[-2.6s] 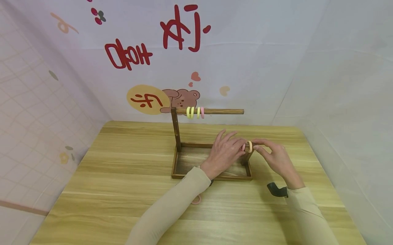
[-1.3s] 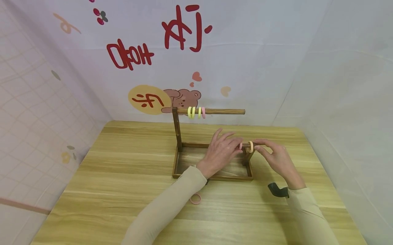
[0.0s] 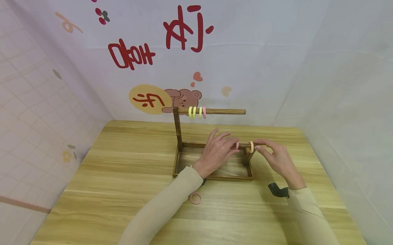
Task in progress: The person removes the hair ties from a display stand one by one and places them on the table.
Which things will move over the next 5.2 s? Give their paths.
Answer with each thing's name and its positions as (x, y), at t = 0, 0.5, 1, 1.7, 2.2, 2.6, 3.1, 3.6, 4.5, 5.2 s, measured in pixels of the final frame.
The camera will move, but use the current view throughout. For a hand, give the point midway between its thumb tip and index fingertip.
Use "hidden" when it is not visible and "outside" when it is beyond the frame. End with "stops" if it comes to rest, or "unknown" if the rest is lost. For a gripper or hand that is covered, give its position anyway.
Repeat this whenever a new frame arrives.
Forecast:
pink hair tie: (237, 145) (236, 145) (233, 145) (229, 145) (228, 145) (226, 145) (223, 144) (221, 145) (216, 145) (209, 147)
left hand: (240, 146) (239, 146) (236, 145) (232, 146) (232, 147) (230, 147) (227, 146) (224, 147) (219, 147) (211, 149)

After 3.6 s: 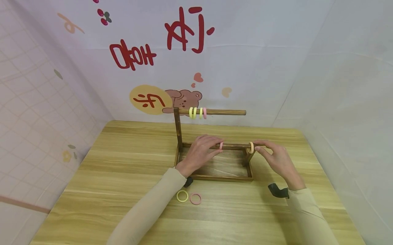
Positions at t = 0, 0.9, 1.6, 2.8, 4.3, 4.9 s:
pink hair tie: (221, 146) (216, 145) (209, 147) (208, 167) (215, 198) (212, 200)
left hand: (224, 147) (219, 147) (211, 150) (209, 169) (218, 200) (217, 199)

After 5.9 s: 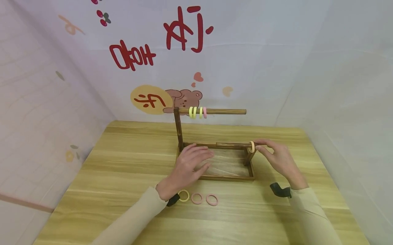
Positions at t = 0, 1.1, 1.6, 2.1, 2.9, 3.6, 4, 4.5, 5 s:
pale orange hair tie: (252, 146) (252, 146) (252, 146) (252, 146) (253, 147) (251, 147) (249, 146) (244, 146) (239, 145)
left hand: (212, 161) (238, 149) (251, 148) (255, 148) (255, 149) (255, 148) (251, 147) (247, 147) (243, 146)

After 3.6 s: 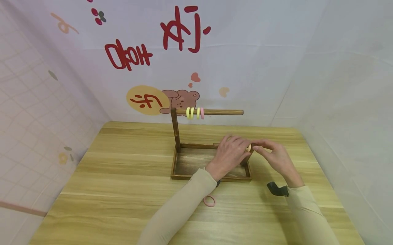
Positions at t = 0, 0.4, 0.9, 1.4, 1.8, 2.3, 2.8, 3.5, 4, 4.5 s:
pale orange hair tie: (249, 148) (246, 147) (242, 146) (237, 146) (234, 145) (228, 145) (223, 146) (219, 145) (212, 145) (206, 148)
left hand: (252, 149) (249, 147) (245, 147) (240, 147) (237, 147) (231, 146) (226, 147) (221, 147) (215, 146) (208, 149)

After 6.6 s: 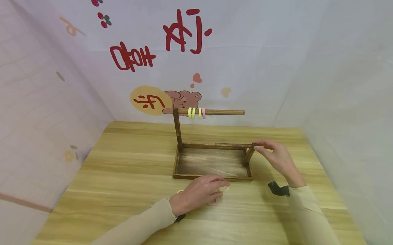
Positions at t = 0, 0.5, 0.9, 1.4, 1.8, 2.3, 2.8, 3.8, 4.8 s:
pale orange hair tie: (223, 189) (225, 197) (224, 201) stops
left hand: (227, 191) (231, 199) (230, 203) (228, 203) (216, 191) (199, 168) (182, 126) (177, 110) (178, 110)
right hand: (256, 146) (255, 145) (255, 146) (255, 145) (256, 146) (256, 146) (256, 146) (235, 126) (202, 113)

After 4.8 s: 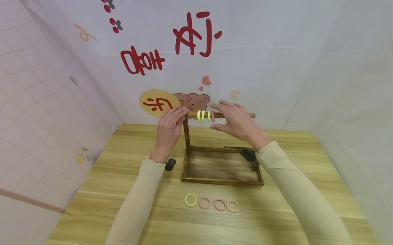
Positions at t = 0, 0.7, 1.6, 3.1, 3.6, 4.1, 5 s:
pink hair tie: (213, 116) (214, 116) (217, 116) (219, 117) (222, 116) (225, 116) (232, 115)
right hand: (211, 116) (212, 119) (216, 117) (218, 117) (221, 117) (224, 116) (230, 116)

